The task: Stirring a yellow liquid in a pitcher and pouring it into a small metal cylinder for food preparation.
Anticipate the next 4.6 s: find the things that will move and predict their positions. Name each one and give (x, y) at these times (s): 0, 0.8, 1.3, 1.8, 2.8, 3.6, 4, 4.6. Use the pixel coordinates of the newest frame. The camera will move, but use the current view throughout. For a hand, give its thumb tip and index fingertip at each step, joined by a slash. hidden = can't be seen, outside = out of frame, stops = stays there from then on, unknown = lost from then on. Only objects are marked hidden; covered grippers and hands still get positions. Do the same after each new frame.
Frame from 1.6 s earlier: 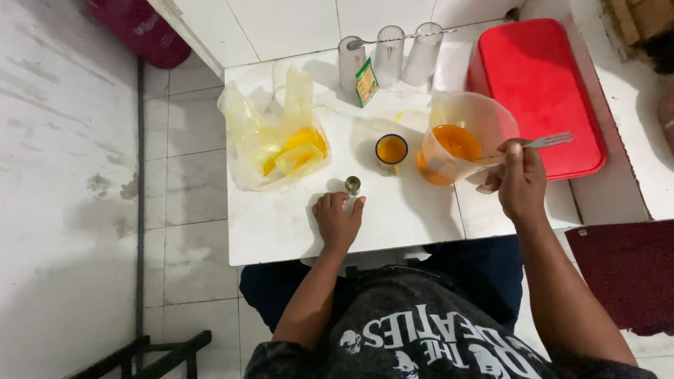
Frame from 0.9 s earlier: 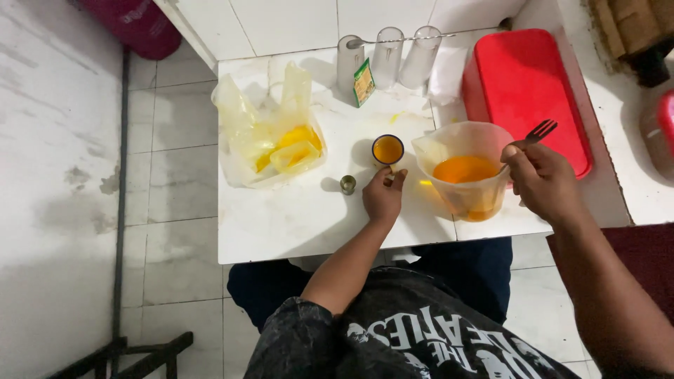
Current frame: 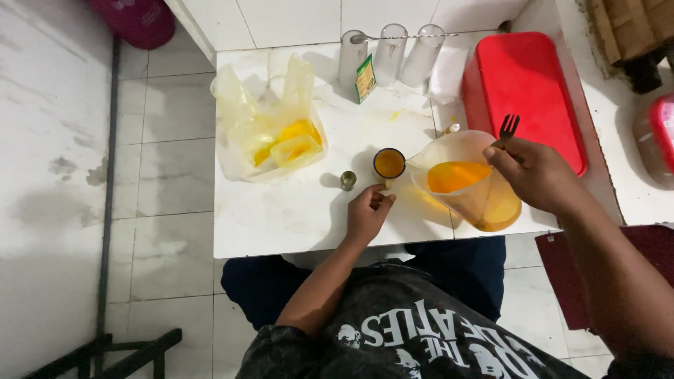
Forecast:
translucent plastic pitcher: (465, 179) (464, 181) (465, 181) (467, 181) (471, 171) (470, 164) stops
bar spoon with fork end: (498, 158) (484, 162) (482, 162) (480, 163) (513, 176) (520, 154) stops
left hand: (393, 197)/(386, 188) (393, 199)/(386, 187) (394, 199)/(386, 187) (393, 200)/(387, 188) (388, 204)/(379, 192) (367, 187)/(405, 170) (433, 187)/(431, 124) (347, 175)/(341, 152)
right hand: (489, 151)/(494, 166) (471, 149)/(477, 157) (471, 148)/(481, 163) (468, 148)/(488, 167) (521, 161)/(510, 178) (469, 256)/(476, 231) (423, 182)/(416, 161) (382, 225)/(361, 216)

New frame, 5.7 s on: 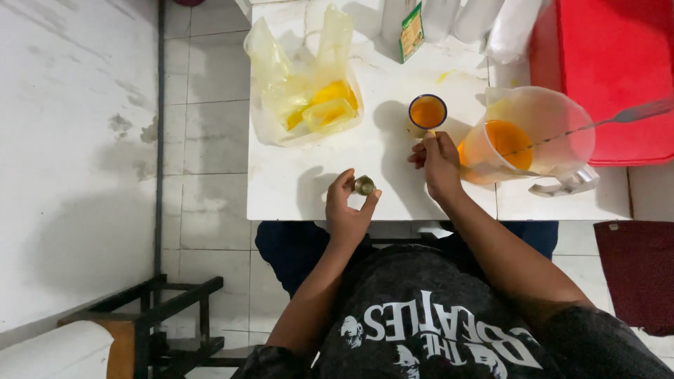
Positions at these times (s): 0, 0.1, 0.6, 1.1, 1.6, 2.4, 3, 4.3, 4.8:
yellow enamel mug with blue rim: (427, 114) (421, 106) (451, 31) (509, 37) (513, 32) (524, 11) (507, 28) (513, 54) (529, 51)
small metal jigger: (363, 186) (360, 190) (412, 158) (439, 146) (451, 180) (476, 124) (479, 123) (491, 159) (487, 150)
left hand: (379, 193)/(350, 170) (375, 198)/(348, 179) (430, 185)/(405, 135) (446, 199)/(388, 183) (471, 222)/(518, 253) (484, 169)/(534, 190) (503, 169)/(542, 190) (546, 206)/(476, 225) (552, 217)/(563, 210)
right hand: (428, 137)/(421, 141) (426, 128)/(417, 137) (495, 52)/(483, 80) (592, 63)/(566, 99) (595, 49)/(571, 95) (582, 45)/(554, 77) (566, 55)/(538, 89) (584, 77)/(577, 113) (599, 74)/(590, 106)

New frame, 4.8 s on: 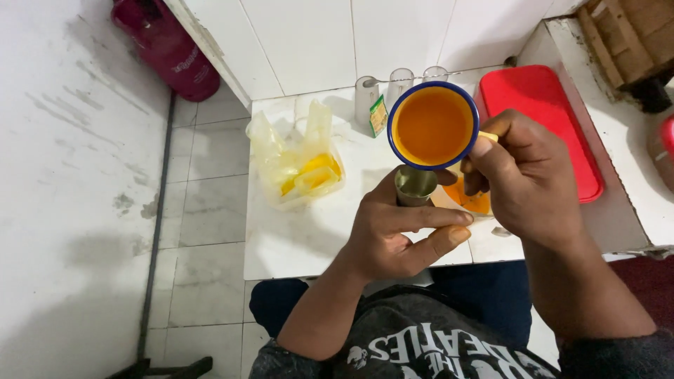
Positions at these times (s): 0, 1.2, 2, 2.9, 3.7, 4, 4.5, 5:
yellow enamel mug with blue rim: (433, 126) (449, 125) (451, 127) (454, 122) (460, 114) (459, 114) (466, 109) (479, 96)
small metal jigger: (415, 185) (423, 191) (426, 192) (426, 194) (424, 195) (425, 199) stops
left hand: (464, 226)/(468, 219) (467, 242)/(471, 233) (470, 244)/(473, 235) (471, 245)/(473, 236) (467, 253)/(471, 239) (468, 257)/(469, 244) stops
right hand: (478, 137)/(479, 156) (490, 137)/(493, 150) (494, 142)/(497, 149) (501, 140)/(501, 146) (509, 138)/(506, 136) (508, 136)/(508, 137) (517, 130)/(512, 131) (530, 122)/(526, 127)

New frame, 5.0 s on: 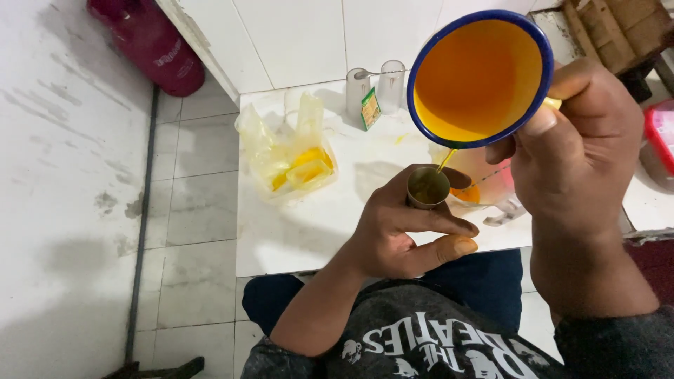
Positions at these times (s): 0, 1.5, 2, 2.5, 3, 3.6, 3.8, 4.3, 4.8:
right hand: (533, 105)/(527, 111) (539, 104)/(536, 111) (544, 102)/(543, 106) (542, 99)/(542, 108) (540, 99)/(543, 108) (529, 105)/(525, 106) (527, 106)/(522, 105) (528, 104)/(521, 103) (528, 104)/(526, 110)

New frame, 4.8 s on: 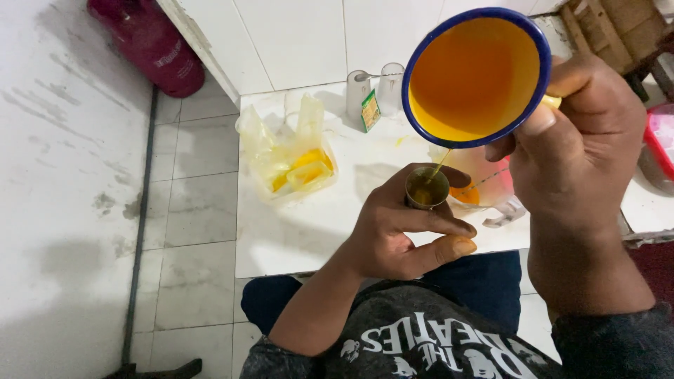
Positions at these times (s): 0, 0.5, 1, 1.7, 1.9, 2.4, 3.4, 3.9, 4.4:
yellow enamel mug with blue rim: (476, 78) (485, 69) (464, 77) (404, 186) (394, 204) (384, 203) stops
small metal jigger: (427, 187) (426, 188) (421, 187) (358, 193) (346, 186) (345, 177) (352, 121) (364, 139) (367, 152)
left hand: (470, 244)/(471, 233) (469, 242)/(470, 234) (464, 241)/(463, 231) (403, 219)/(398, 206) (390, 213)/(386, 197) (392, 207)/(388, 177) (403, 180)/(403, 136) (412, 198)/(411, 151) (416, 213)/(414, 162)
right hand: (529, 105)/(526, 111) (534, 95)/(536, 105) (523, 102)/(515, 101) (421, 205)/(415, 220) (407, 222)/(401, 235) (398, 222)/(393, 233) (393, 230)/(408, 227) (384, 226)/(383, 197) (380, 193)/(399, 163)

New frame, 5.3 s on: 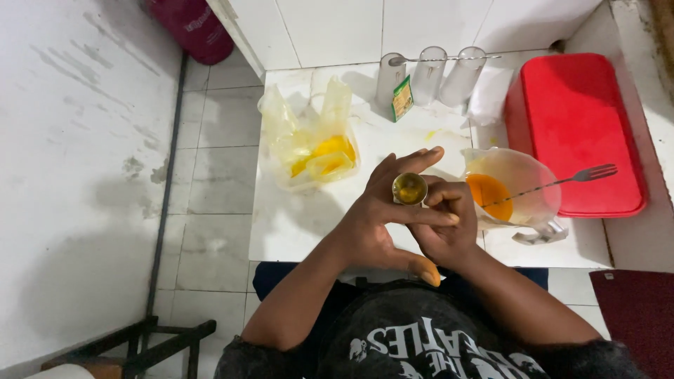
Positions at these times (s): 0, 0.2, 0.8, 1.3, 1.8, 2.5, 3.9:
small metal jigger: (409, 189) (410, 190) (399, 200) (407, 197) (426, 184) (437, 166) (420, 188)
small yellowish plastic pouch: (326, 163) (326, 163) (326, 163) (326, 163) (325, 158) (368, 183) (418, 220)
left hand: (434, 279)/(452, 220) (440, 277)/(449, 223) (391, 269)/(408, 221) (332, 187)/(328, 169) (314, 161)/(319, 155) (334, 185)/(348, 185) (371, 206)/(378, 204)
right hand: (410, 211)/(433, 205) (411, 210)/(437, 205) (405, 221)/(420, 210) (400, 215)/(429, 211) (411, 205)/(439, 197) (432, 190)/(449, 191) (428, 213)/(441, 210)

